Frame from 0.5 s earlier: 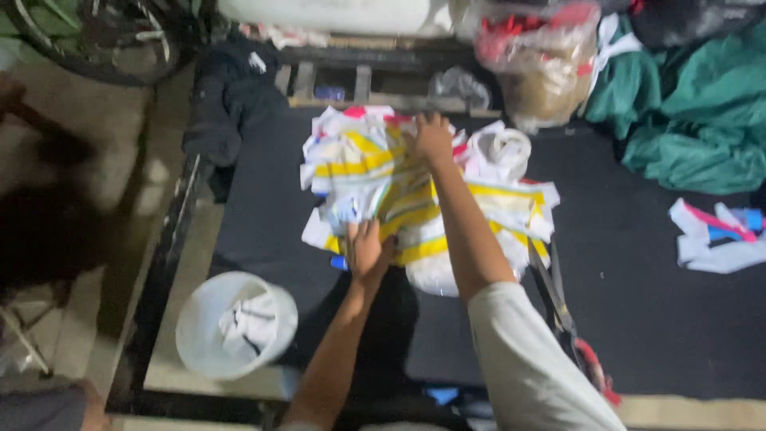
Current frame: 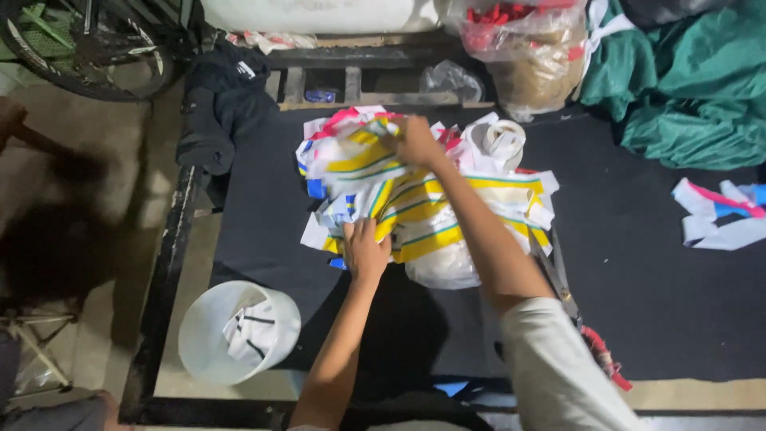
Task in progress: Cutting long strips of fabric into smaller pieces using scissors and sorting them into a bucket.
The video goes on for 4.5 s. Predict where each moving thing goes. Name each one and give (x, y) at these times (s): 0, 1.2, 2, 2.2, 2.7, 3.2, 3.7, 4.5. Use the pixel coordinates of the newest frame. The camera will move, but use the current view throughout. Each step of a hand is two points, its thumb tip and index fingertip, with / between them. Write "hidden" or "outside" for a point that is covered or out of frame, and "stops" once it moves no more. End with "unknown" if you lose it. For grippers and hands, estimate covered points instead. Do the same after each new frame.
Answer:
bunch of colorful fabric strips: (401, 189) (395, 190) (428, 219) (428, 220) (417, 204) (443, 218) (429, 218) (429, 217)
left hand: (385, 233)/(376, 227) (390, 246)/(388, 226) (391, 240)/(385, 224) (388, 233)/(381, 220) (380, 220)/(368, 214) (415, 202)/(405, 211) (379, 193)/(361, 195) (441, 244)/(427, 233)
right hand: (386, 138)/(386, 126) (365, 172)/(358, 151) (462, 259)/(445, 204) (463, 245)/(449, 205) (458, 237)/(448, 207) (458, 209)/(460, 174) (495, 210)/(499, 182) (433, 258)/(431, 234)

